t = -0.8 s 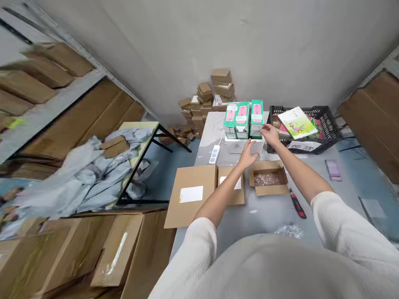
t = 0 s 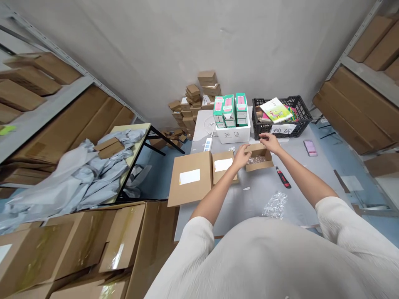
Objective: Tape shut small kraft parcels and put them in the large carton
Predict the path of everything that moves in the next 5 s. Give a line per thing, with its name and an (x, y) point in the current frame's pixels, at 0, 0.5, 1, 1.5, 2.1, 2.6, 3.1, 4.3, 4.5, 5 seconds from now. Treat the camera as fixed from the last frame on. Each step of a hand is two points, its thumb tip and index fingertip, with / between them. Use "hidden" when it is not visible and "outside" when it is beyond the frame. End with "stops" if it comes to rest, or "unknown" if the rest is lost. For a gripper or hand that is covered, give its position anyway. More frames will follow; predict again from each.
open small cardboard box: (257, 158) (258, 162) (257, 158) (257, 158) (257, 158) (254, 158) (253, 156) (194, 162) (145, 174) (94, 172)
clear bubble wrap: (275, 206) (275, 206) (275, 206) (268, 200) (254, 152) (257, 159) (252, 157) (202, 150) (168, 157) (128, 158)
left hand: (201, 154)/(203, 146) (210, 175)/(213, 171) (210, 184)/(213, 180) (214, 185)/(212, 178) (200, 153)/(203, 150) (208, 158)/(209, 155) (194, 157)/(192, 150) (144, 182)/(130, 176) (114, 195)/(98, 189) (82, 198)/(68, 191)
right hand: (211, 141)/(210, 138) (223, 170)/(222, 167) (228, 194)/(225, 188) (225, 181)/(224, 181) (224, 153)/(224, 151) (218, 160)/(219, 157) (221, 157)/(220, 159) (178, 159)/(181, 162) (144, 168)/(149, 170) (106, 180)/(111, 171)

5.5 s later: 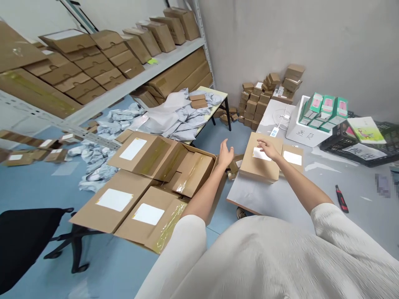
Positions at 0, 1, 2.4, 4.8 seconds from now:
small taped kraft parcel with white label: (292, 159) (292, 159) (327, 194) (345, 199)
left hand: (184, 149)/(181, 141) (243, 174)/(242, 165) (253, 190)/(257, 180) (254, 167)/(249, 163)
right hand: (210, 144)/(207, 143) (253, 173)/(250, 170) (271, 180)/(274, 178) (290, 182)/(285, 179)

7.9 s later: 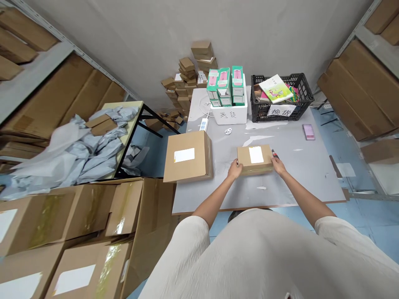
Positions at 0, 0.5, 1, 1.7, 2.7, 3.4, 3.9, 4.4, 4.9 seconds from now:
small taped kraft parcel with white label: (255, 159) (255, 161) (244, 156) (254, 154) (244, 157) (259, 164) (257, 163) (254, 157) (252, 158)
left hand: (193, 166)/(192, 161) (209, 171)/(207, 158) (210, 159)/(199, 150) (202, 158)/(202, 151) (192, 156)/(187, 149) (195, 167)/(194, 162) (195, 159)/(188, 149) (191, 164)/(190, 156) (193, 164)/(193, 156)
right hand: (222, 158)/(220, 161) (219, 161)/(219, 161) (215, 153)/(210, 154) (212, 156)/(214, 149) (209, 167)/(210, 160) unknown

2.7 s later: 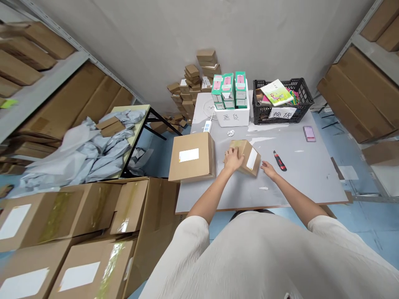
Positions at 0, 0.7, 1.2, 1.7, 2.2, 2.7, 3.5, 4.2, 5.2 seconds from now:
small taped kraft parcel with white label: (245, 157) (260, 164) (258, 164) (255, 157) (253, 159) (248, 158) (252, 158) (253, 155) (253, 153)
red and black utility knife: (280, 161) (280, 161) (280, 161) (280, 161) (280, 161) (270, 146) (273, 129) (217, 140) (211, 139)
left hand: (194, 156)/(190, 149) (197, 168)/(196, 163) (197, 159)/(190, 150) (194, 164)/(192, 157) (195, 164)/(195, 156) (194, 165)/(193, 157) (195, 165)/(190, 154) stops

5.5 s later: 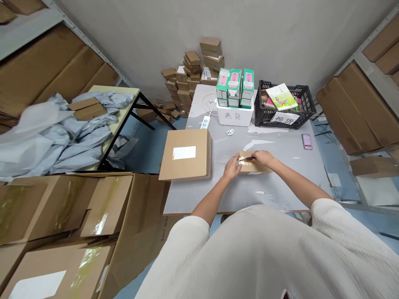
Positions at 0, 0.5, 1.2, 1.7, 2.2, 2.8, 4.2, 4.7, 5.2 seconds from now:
red and black utility knife: (250, 159) (250, 158) (253, 159) (255, 159) (268, 161) (282, 164) (275, 163) (281, 167) (280, 169)
left hand: (193, 166)/(191, 154) (192, 166)/(195, 158) (191, 165)/(193, 158) (191, 166)/(193, 158) (191, 166)/(193, 158) (193, 166)/(196, 159) (207, 175)/(208, 166) stops
right hand: (204, 160)/(205, 161) (205, 160)/(205, 161) (209, 160)/(208, 161) (212, 161)/(210, 161) (225, 160)/(223, 161) (234, 160)/(233, 161) (226, 160)/(225, 162) (230, 166)/(230, 167) (229, 169)/(230, 170)

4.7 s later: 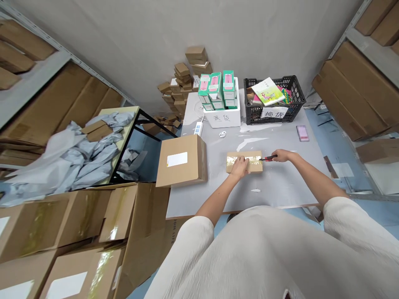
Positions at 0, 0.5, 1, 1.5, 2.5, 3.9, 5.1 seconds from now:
red and black utility knife: (270, 158) (269, 160) (269, 162) (275, 171) (269, 167) (271, 166) (254, 153)
left hand: (199, 174)/(200, 165) (201, 176)/(199, 165) (207, 173)/(208, 164) (207, 173)/(208, 165) (201, 164)/(203, 155) (201, 163)/(203, 155) (195, 174)/(193, 159)
right hand: (223, 162)/(224, 163) (223, 165)/(224, 166) (221, 165)/(224, 166) (221, 173)/(226, 173) (221, 169)/(217, 165) (222, 168)/(218, 162) (207, 158)/(206, 156)

